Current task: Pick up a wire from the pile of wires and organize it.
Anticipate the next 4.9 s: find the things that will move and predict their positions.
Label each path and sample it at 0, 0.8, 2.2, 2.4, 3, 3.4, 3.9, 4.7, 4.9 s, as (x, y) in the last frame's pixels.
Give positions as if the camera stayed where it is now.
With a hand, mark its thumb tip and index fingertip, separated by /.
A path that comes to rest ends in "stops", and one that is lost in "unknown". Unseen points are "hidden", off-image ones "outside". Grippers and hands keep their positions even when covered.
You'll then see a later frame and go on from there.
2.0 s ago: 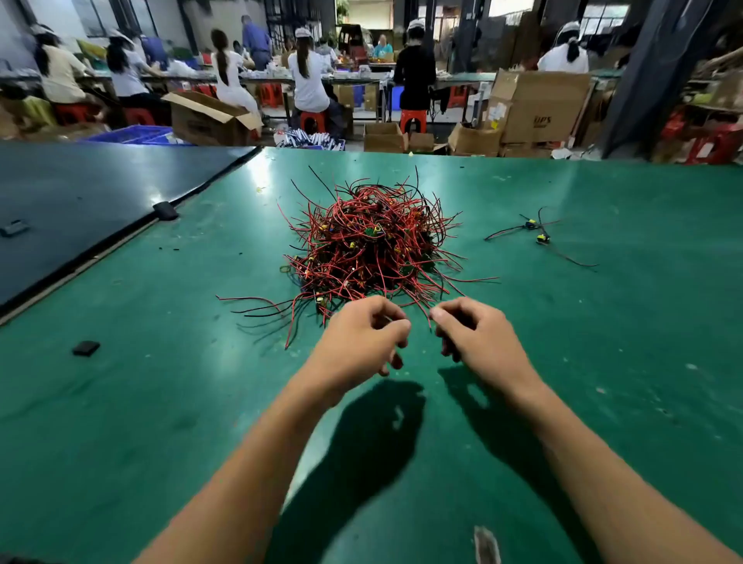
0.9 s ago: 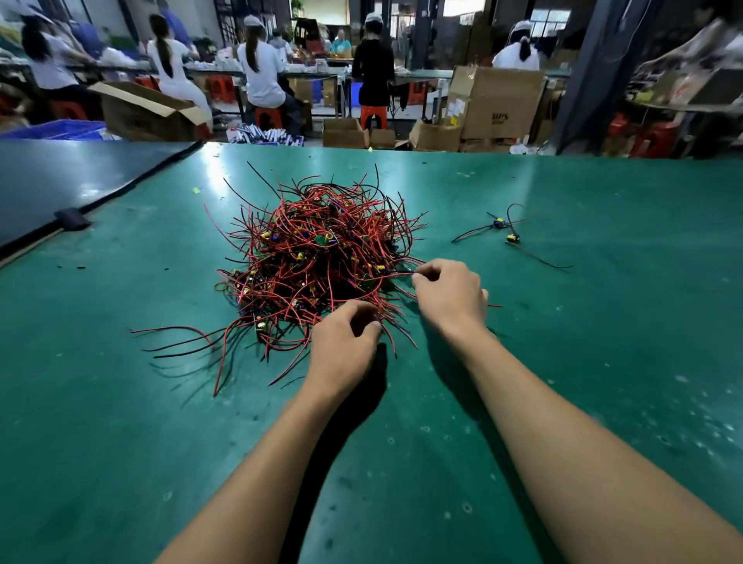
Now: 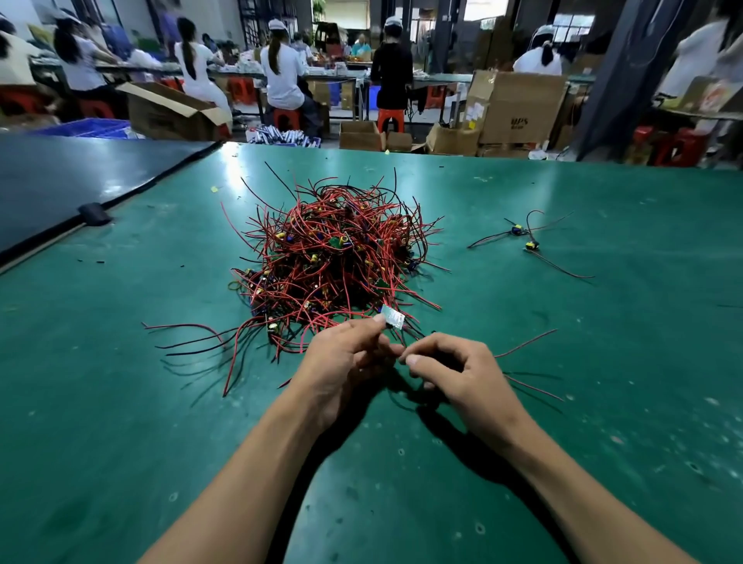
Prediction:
small circuit board with red and black wires: (392, 316) (447, 344) (439, 371) (432, 380) (429, 387) (426, 390) (426, 389) (424, 397) (421, 396)
left hand: (385, 316)/(386, 327) (430, 355)/(429, 353) (442, 347)/(444, 350) (436, 360)/(439, 359) (438, 363)/(447, 377) (442, 361)/(449, 374) (442, 358)/(449, 372) (447, 371)/(444, 387) (440, 359)/(443, 373)
right hand: (407, 357)/(401, 361) (443, 312)/(418, 328) (432, 324)/(425, 348) (438, 322)/(434, 342) (440, 330)/(428, 356) (469, 304)/(461, 333) (460, 308)/(441, 333) (496, 301)/(474, 337) (498, 294)/(462, 321)

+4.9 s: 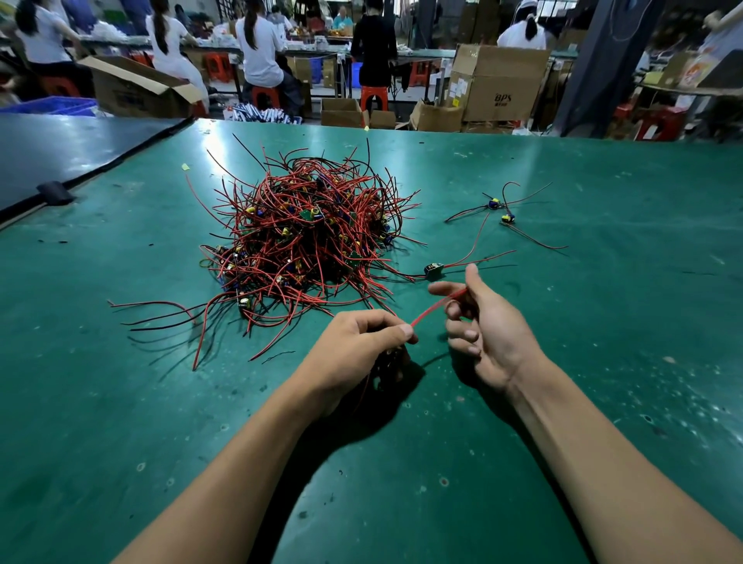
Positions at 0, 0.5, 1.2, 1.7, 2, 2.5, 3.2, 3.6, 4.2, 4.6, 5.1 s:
small circuit board with red and black wires: (390, 363) (354, 296) (397, 309) (428, 325) (426, 335) (406, 355) (399, 369) (397, 365) (395, 371) (405, 369) (386, 329)
left hand: (407, 326)/(411, 339) (351, 278)/(355, 287) (392, 297)/(404, 320) (417, 331)/(411, 323) (406, 329)/(414, 323) (404, 330)/(404, 348) (412, 343)/(412, 359) (413, 333)/(417, 353) (412, 335)/(410, 358) (415, 333)/(415, 355) (353, 275)/(393, 300)
right hand: (466, 262)/(431, 290) (373, 315)/(376, 323) (406, 286)/(426, 321) (397, 302)/(403, 312) (405, 303)/(404, 299) (393, 313)/(385, 327) (445, 280)/(438, 311) (406, 290)/(390, 319) (436, 283)/(429, 317) (460, 266)/(462, 303) (422, 278)/(421, 300)

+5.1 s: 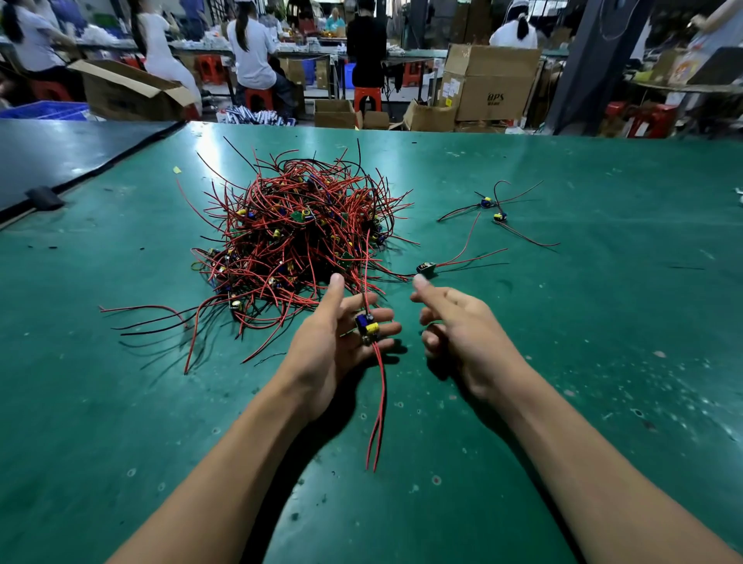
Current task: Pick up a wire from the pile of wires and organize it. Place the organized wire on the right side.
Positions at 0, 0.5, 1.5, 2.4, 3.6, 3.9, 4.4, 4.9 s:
small circuit board with red and black wires: (368, 327) (422, 328) (579, 342) stops
small circuit board with red and black wires: (425, 269) (425, 269) (425, 269) (425, 269) (378, 330) (382, 336) (388, 353) (378, 353)
left hand: (344, 276)/(385, 299) (343, 279)/(385, 302) (351, 285)/(386, 317) (357, 287)/(387, 315) (382, 298)/(392, 315) (386, 312)/(394, 311) (395, 330)/(400, 337) (389, 323)/(394, 334)
right hand: (413, 277)/(412, 299) (414, 333)/(418, 322) (442, 330)/(431, 317) (426, 297)/(435, 273) (378, 325)/(391, 307) (385, 307)/(377, 300) (388, 303)/(393, 312) (385, 304)/(386, 309)

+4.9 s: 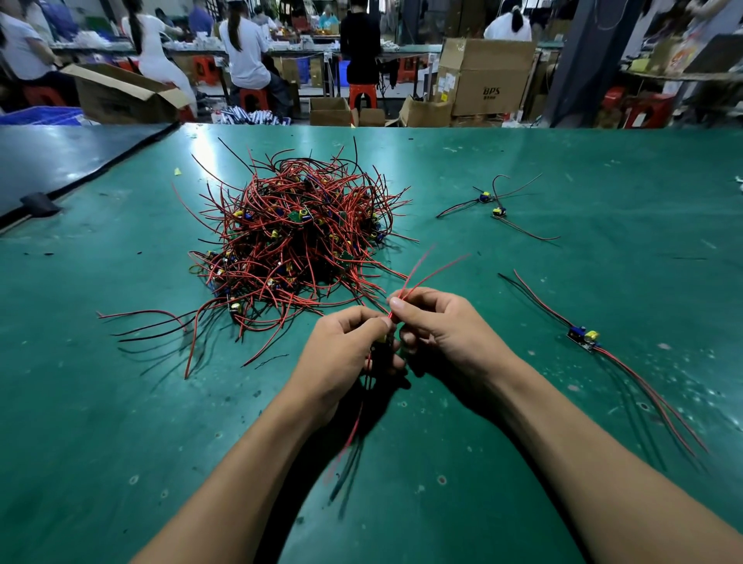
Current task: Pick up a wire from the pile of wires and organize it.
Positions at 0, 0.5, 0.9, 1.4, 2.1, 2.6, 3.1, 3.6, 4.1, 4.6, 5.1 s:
small circuit board with red and black wires: (381, 352) (388, 360) (389, 368) (386, 365) (383, 365) (366, 298) (394, 277) (414, 325) (400, 344) (397, 352) (392, 359)
left hand: (391, 322)/(396, 333) (400, 324)/(401, 341) (403, 333)/(418, 340) (401, 326)/(407, 344) (403, 329)/(407, 344) (347, 282)/(349, 289) (378, 305)/(382, 294) (405, 321)/(417, 327) (407, 331)/(406, 330) (403, 322)/(413, 338) (407, 327)/(409, 338)
right hand: (386, 303)/(388, 308) (405, 281)/(400, 302) (430, 276)/(431, 295) (408, 281)/(397, 305) (453, 253)/(427, 282) (375, 328)/(388, 329) (408, 281)/(409, 301) (404, 291)/(423, 311) (392, 303)/(399, 310) (394, 293)/(389, 312) (400, 283)/(391, 312)

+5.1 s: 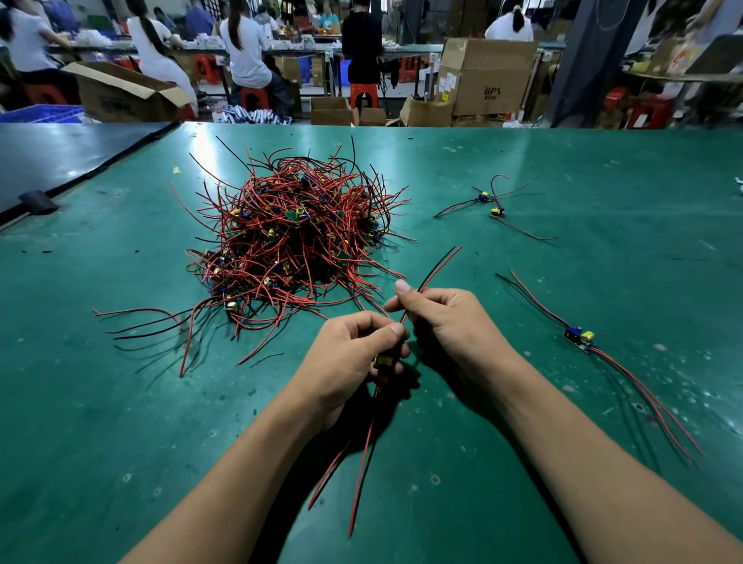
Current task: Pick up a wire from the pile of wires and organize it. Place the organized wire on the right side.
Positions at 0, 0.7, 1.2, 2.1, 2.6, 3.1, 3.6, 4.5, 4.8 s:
small circuit board with red and black wires: (384, 359) (378, 353) (385, 367) (399, 315) (483, 318) (552, 321) stops
small circuit board with red and black wires: hidden hidden hidden hidden hidden hidden (351, 262) (402, 297) (405, 320)
left hand: (401, 327)/(403, 338) (393, 322)/(397, 333) (411, 338)/(412, 350) (346, 284)/(385, 294) (350, 289)/(387, 310) (332, 283)/(355, 297) (340, 285)/(346, 302) (374, 300)/(382, 314) (399, 313)/(393, 310)
right hand: (394, 283)/(385, 312) (381, 293)/(375, 318) (447, 262)/(447, 290) (393, 318)/(387, 307) (482, 307)/(482, 301) (453, 299)/(470, 310) (331, 256)/(341, 247) (407, 302)/(398, 288) (405, 320)/(396, 306)

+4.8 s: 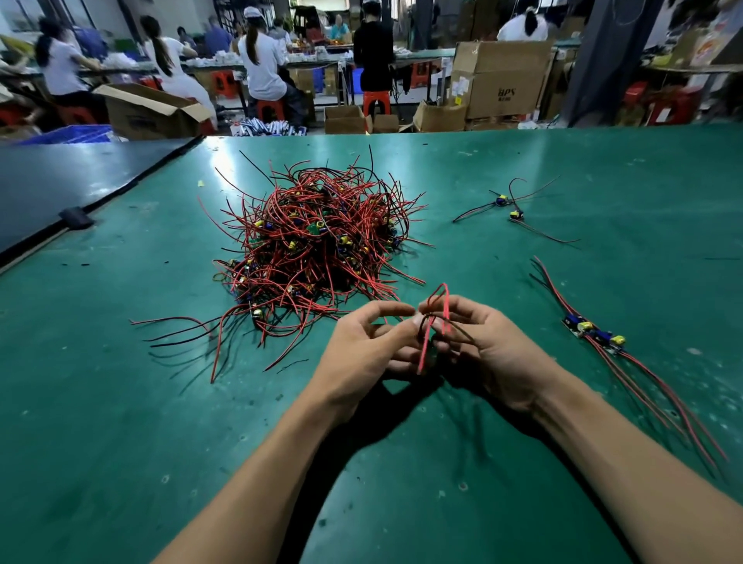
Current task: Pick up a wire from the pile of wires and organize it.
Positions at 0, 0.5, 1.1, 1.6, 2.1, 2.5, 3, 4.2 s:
small circuit board with red and black wires: (427, 326) (419, 324) (431, 340) (425, 344) (421, 351) (416, 355) (424, 358) (413, 367)
left hand: (422, 319)/(415, 316) (424, 336)/(418, 322) (427, 334)/(427, 331) (420, 330)/(422, 333) (424, 327)/(435, 339) (425, 332)/(431, 349) (431, 329)/(437, 338) (432, 336)/(437, 346)
right hand: (428, 326)/(419, 312) (426, 308)/(415, 311) (422, 301)/(406, 311) (426, 308)/(416, 320) (417, 311)/(399, 316) (427, 301)/(417, 314) (430, 289)/(412, 309) (453, 275)/(408, 300)

